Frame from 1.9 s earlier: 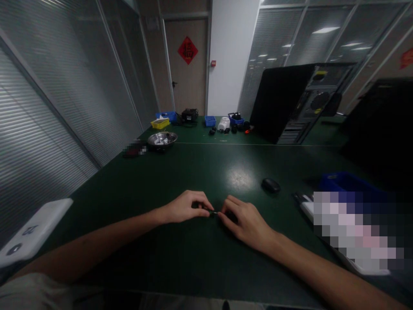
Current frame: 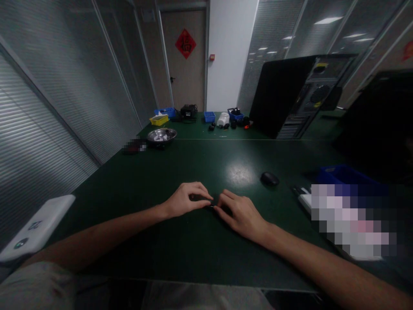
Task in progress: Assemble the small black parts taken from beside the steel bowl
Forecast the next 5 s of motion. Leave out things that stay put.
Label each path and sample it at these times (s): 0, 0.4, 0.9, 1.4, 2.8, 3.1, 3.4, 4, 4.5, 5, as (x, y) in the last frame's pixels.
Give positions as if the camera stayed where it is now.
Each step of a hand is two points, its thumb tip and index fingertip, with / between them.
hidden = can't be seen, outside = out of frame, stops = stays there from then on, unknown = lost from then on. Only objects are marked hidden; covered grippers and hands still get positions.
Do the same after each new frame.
small black part: (212, 201) (208, 193) (211, 198) hidden hidden hidden hidden hidden hidden hidden
left hand: (210, 204)/(214, 200) (207, 198)/(214, 193) (208, 202)/(213, 197) (159, 160)/(159, 154) (143, 157)/(143, 157) stops

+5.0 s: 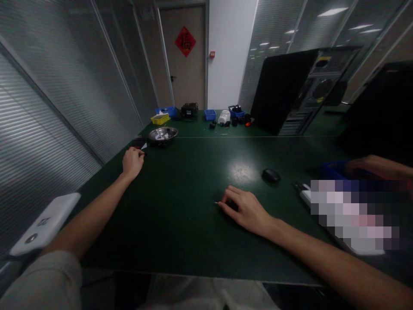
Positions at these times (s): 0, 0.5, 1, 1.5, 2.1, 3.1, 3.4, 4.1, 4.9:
small black part: hidden (187, 164) (215, 204) (215, 205) (216, 205) (215, 205) (214, 204) (214, 200) (208, 188)
left hand: (143, 155)/(144, 154) (183, 167)/(184, 165) (212, 208)/(212, 205) (212, 208)/(216, 202) (214, 207)/(215, 204) (214, 208)/(216, 203) (213, 207)/(216, 203) (213, 203)/(219, 201) (205, 190)/(211, 187)

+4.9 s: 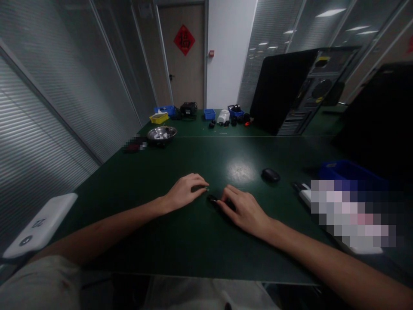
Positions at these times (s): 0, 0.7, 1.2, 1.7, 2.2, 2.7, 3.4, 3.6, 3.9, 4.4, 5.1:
left hand: (205, 190)/(211, 187) (203, 193)/(211, 190) (158, 156)/(160, 151) (148, 154)/(151, 151) (145, 155)/(150, 152) (147, 154)/(150, 151) stops

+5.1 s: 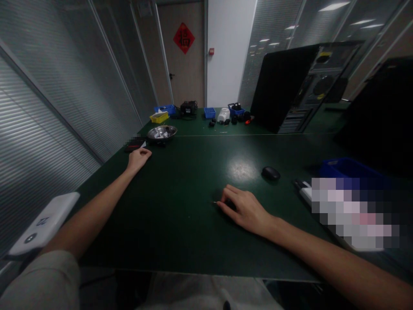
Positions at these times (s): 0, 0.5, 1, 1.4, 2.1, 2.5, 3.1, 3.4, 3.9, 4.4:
left hand: (151, 154)/(150, 153) (151, 153)/(150, 153) (159, 155)/(159, 152) (210, 193)/(215, 190) (209, 206)/(213, 200) (208, 204)/(208, 203) (209, 205)/(211, 203) stops

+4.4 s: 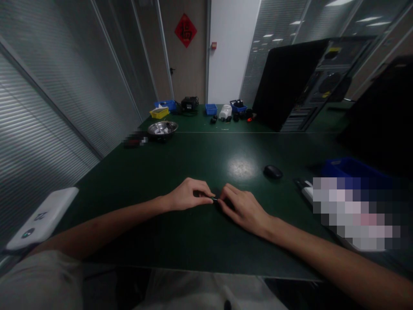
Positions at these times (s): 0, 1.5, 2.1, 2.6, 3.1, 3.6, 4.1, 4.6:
left hand: (212, 204)/(215, 200) (212, 195)/(217, 192) (212, 205)/(220, 197) (209, 199)/(217, 197) (161, 153)/(162, 149) (149, 149)/(151, 149) (151, 150)/(151, 149) (211, 196)/(212, 195)

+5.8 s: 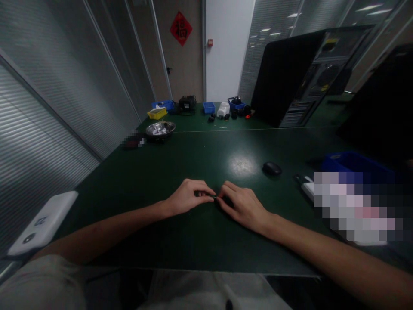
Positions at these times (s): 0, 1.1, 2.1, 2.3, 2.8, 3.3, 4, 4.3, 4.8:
left hand: (213, 201)/(217, 197) (211, 199)/(218, 192) (149, 152)/(151, 149) (147, 150)/(149, 148) (145, 151)/(149, 149) (146, 152)/(149, 150) (147, 151)/(146, 151) (147, 151)/(147, 150) (209, 192)/(210, 191)

